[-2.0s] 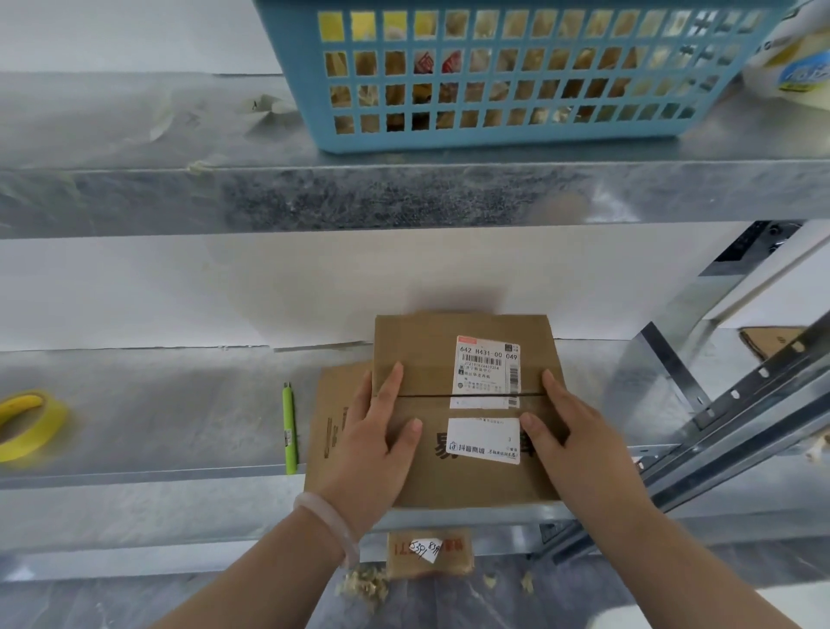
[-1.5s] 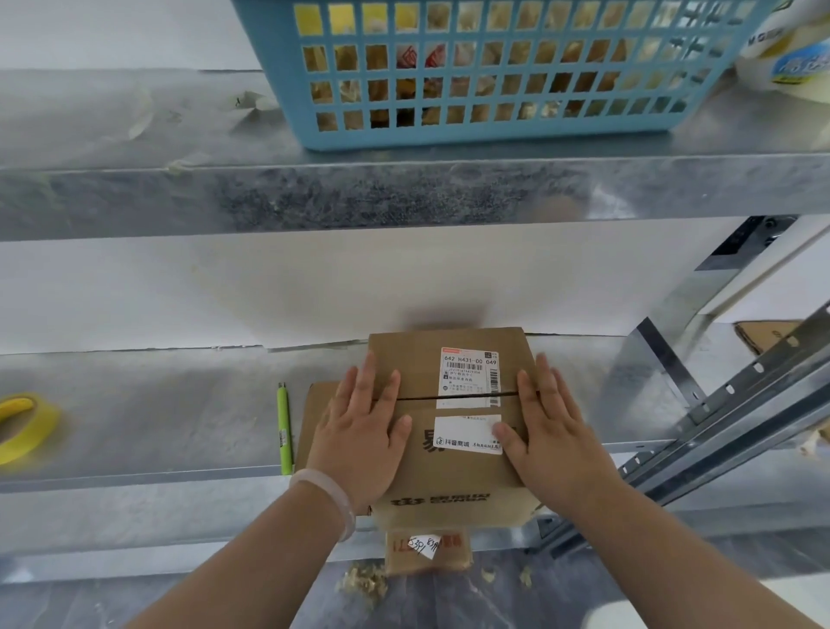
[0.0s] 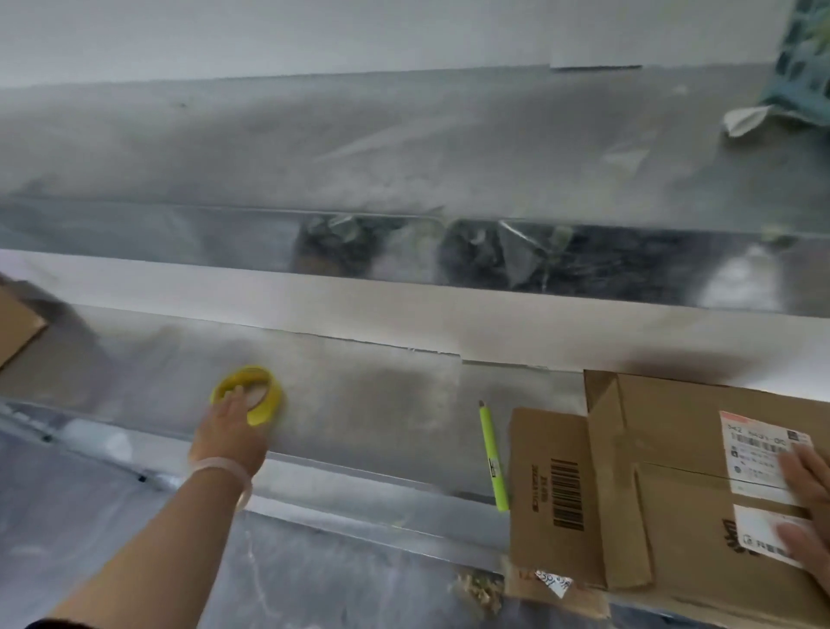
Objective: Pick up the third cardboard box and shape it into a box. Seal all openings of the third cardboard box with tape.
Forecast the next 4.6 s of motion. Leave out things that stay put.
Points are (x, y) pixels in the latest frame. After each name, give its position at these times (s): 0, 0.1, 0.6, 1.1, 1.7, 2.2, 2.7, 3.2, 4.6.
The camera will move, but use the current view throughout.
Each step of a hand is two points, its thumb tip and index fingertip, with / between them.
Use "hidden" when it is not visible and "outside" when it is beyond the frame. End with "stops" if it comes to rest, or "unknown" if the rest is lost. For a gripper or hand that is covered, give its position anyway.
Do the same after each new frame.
brown cardboard box with white labels: (707, 493) (712, 498) (706, 494) (708, 498) (711, 510) stops
yellow tape roll: (248, 396) (246, 396) (594, 418) outside outside outside outside outside outside
left hand: (249, 430)/(245, 394) (235, 427)/(243, 403) (552, 418)/(543, 429) (770, 446)/(777, 470) outside outside (820, 446)/(812, 470) outside outside
right hand: (744, 520)/(742, 465) (764, 527)/(778, 463) (810, 521)/(799, 443) outside/(793, 436) outside outside outside outside outside

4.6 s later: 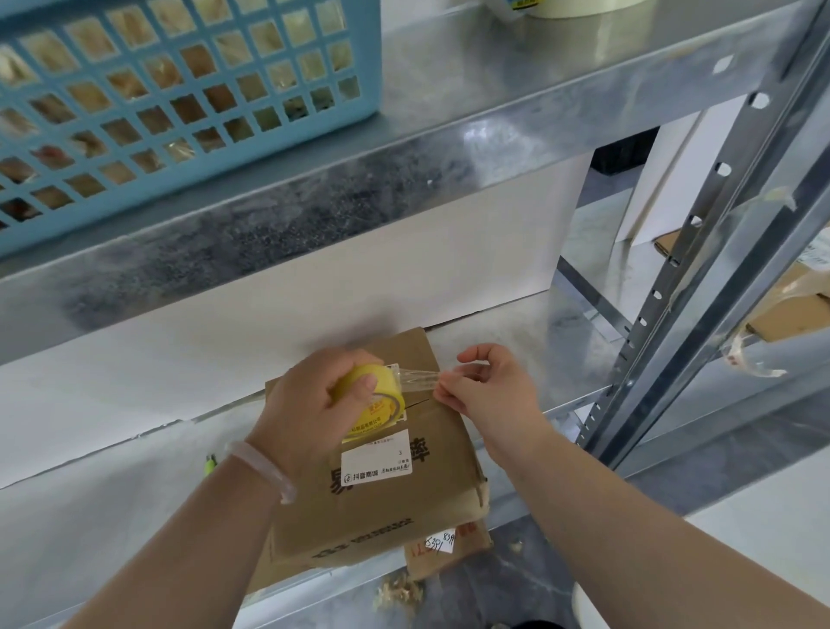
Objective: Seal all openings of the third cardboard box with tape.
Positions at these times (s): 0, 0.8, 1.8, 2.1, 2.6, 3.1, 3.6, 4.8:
yellow tape roll: (367, 399) (409, 387) (359, 397) (369, 400) (389, 393) stops
left hand: (373, 374)/(385, 364) (440, 370)/(414, 362) (359, 373)/(374, 354) (386, 391)/(392, 361) (409, 385)/(414, 361) (413, 383)/(420, 360) (419, 381)/(420, 359) (381, 391)/(379, 374)
right hand: (442, 375)/(458, 360) (516, 354)/(539, 343) (452, 362)/(461, 352) (470, 371)/(481, 355) (491, 379)/(514, 371) (457, 399)/(479, 390) (484, 428)/(476, 402) (404, 422)/(418, 337)

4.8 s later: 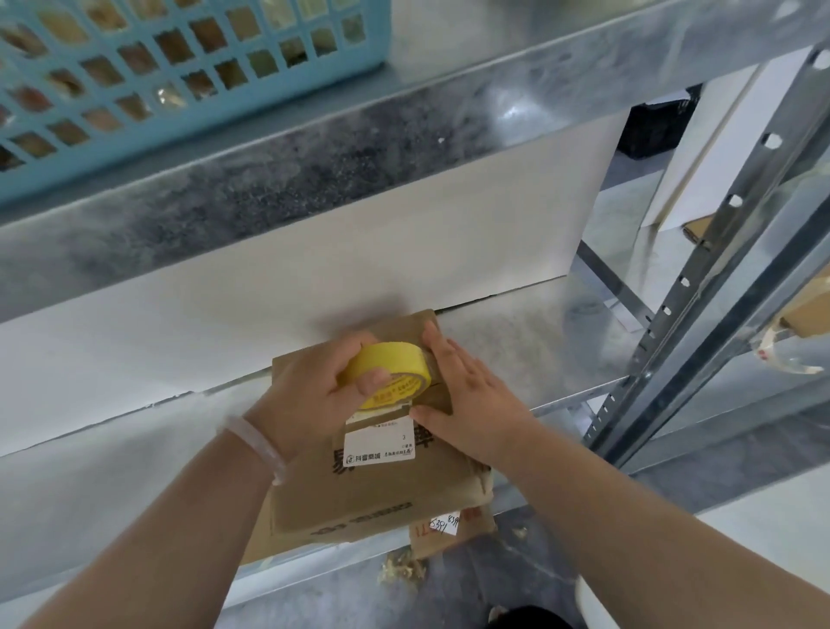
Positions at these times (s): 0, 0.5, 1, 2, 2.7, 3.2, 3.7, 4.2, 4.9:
brown cardboard box with white labels: (376, 434) (368, 434) (364, 432) (360, 431) (339, 434) (334, 433) (317, 438) (294, 445) (292, 447)
yellow tape roll: (388, 375) (334, 391) (272, 407) (222, 438) (257, 445) (265, 440) (243, 448) (241, 456) (242, 478)
left hand: (386, 371)/(385, 354) (355, 390)/(346, 354) (285, 414)/(307, 360) (241, 447)/(234, 430) (271, 440)/(266, 430) (275, 442)/(270, 427) (252, 456)/(271, 413) (256, 457)/(266, 419) (260, 448)/(276, 423)
right hand: (410, 404)/(427, 318) (406, 406)/(417, 328) (404, 406)/(414, 334) (405, 402)/(410, 344) (391, 399)/(389, 352) (318, 426)/(345, 361) (291, 443)/(317, 378) (278, 447)/(313, 379) (278, 448)/(318, 380)

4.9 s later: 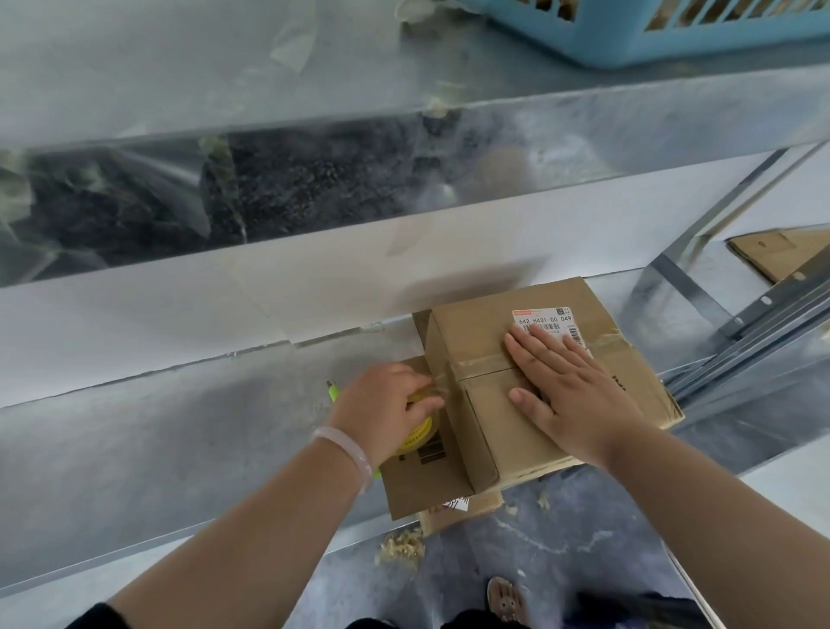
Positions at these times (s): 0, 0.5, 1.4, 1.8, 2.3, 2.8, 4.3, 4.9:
yellow tape roll: (410, 425) (414, 420) (411, 404) (408, 407) (412, 404) (400, 403) (412, 419) (413, 412)
green utility knife: (336, 396) (336, 396) (448, 418) (540, 437) (463, 322) (463, 322) (459, 320) (468, 313)
left hand: (443, 394)/(435, 373) (449, 378)/(432, 398) (443, 372)/(426, 387) (450, 378)/(437, 388) (442, 385)/(441, 360) (428, 393)/(424, 363) (431, 392)/(430, 374) (436, 380)/(432, 379)
right hand: (519, 386)/(506, 330) (511, 383)/(514, 344) (387, 482)/(373, 435) (542, 490)/(528, 442) (478, 346)/(473, 326) (474, 346)/(474, 326) (477, 346)/(473, 330) (482, 344)/(478, 318)

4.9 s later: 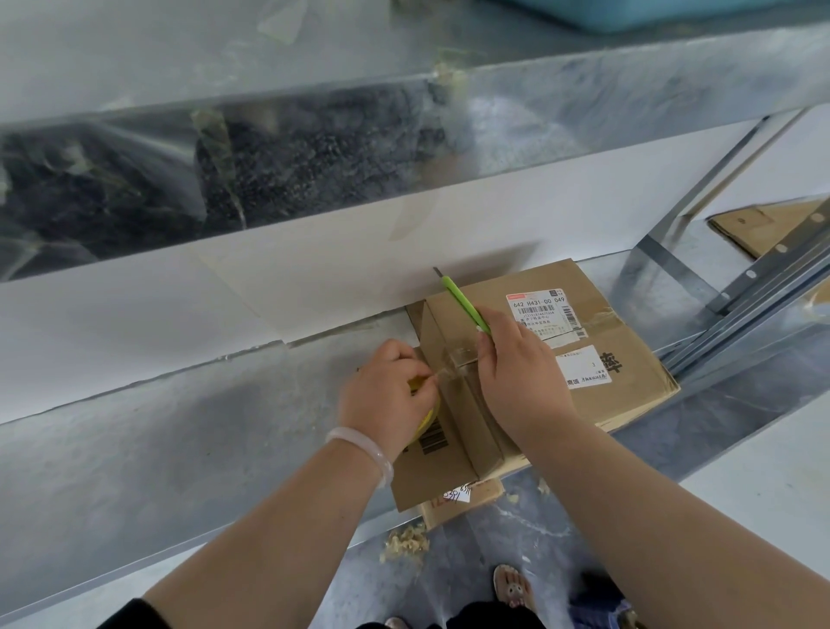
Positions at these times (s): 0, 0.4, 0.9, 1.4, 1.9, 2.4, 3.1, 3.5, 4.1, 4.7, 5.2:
brown cardboard box with white labels: (537, 367) (531, 364) (531, 364) (531, 364) (531, 364) (531, 364) (531, 364) (530, 360) (522, 359) (535, 357) (538, 359)
yellow tape roll: (415, 405) (414, 409) (417, 407) (418, 407) (396, 412) (297, 406) (285, 443) stops
green utility knife: (464, 302) (472, 392) (450, 379) (446, 378) (436, 376) (668, 291) (624, 319) stops
left hand: (435, 371)/(431, 371) (432, 373)/(430, 366) (433, 369)/(428, 370) (436, 370)/(431, 371) (406, 362)/(402, 362) (319, 400)/(316, 403) (396, 408)/(366, 380) (506, 322)/(440, 334) (458, 338)/(436, 338) (498, 327)/(457, 294) (542, 362)/(465, 323)
right hand: (480, 332)/(474, 307) (494, 427)/(482, 357) (482, 431)/(454, 355) (487, 428)/(452, 350) (481, 425)/(442, 353) (681, 328)/(671, 305) (644, 306)/(634, 285) (563, 312)/(587, 307) (592, 304)/(580, 307) (587, 304)/(595, 261) (585, 350)/(605, 291)

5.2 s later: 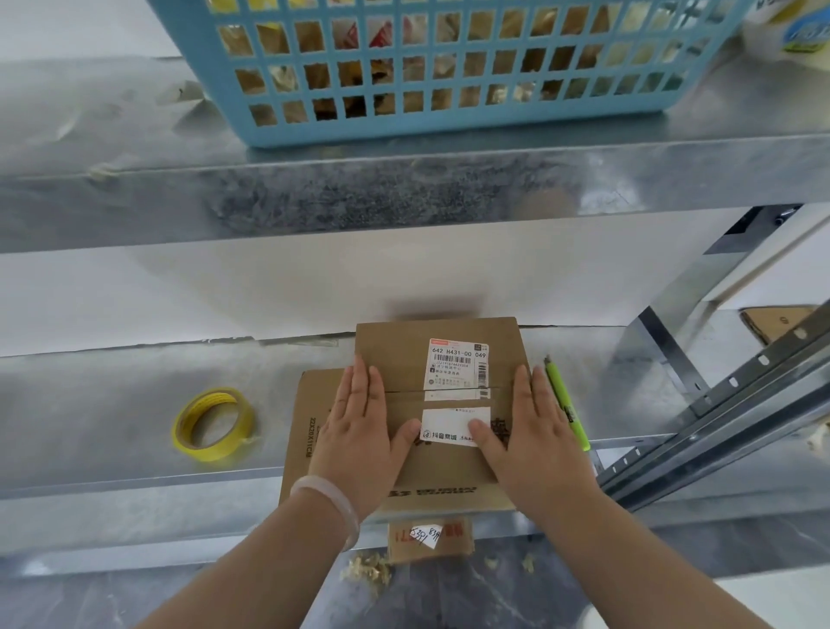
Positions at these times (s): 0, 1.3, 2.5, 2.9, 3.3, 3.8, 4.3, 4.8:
brown cardboard box with white labels: (441, 411) (440, 430) (450, 429) (451, 447) (417, 503) (395, 437) (352, 438) (377, 425)
left hand: (417, 412)/(368, 359) (381, 434)/(347, 382) (377, 446)/(358, 396) (364, 457)/(363, 410) (316, 506)/(323, 467) (320, 475)/(324, 468) (298, 463)/(238, 333) (292, 464)/(229, 348)
right hand: (472, 413)/(525, 361) (499, 367)/(505, 336) (493, 325)/(509, 293) (522, 420)/(517, 432) (487, 493)/(489, 488) (424, 452)/(476, 335) (348, 444)/(359, 334) (512, 373)/(543, 323)

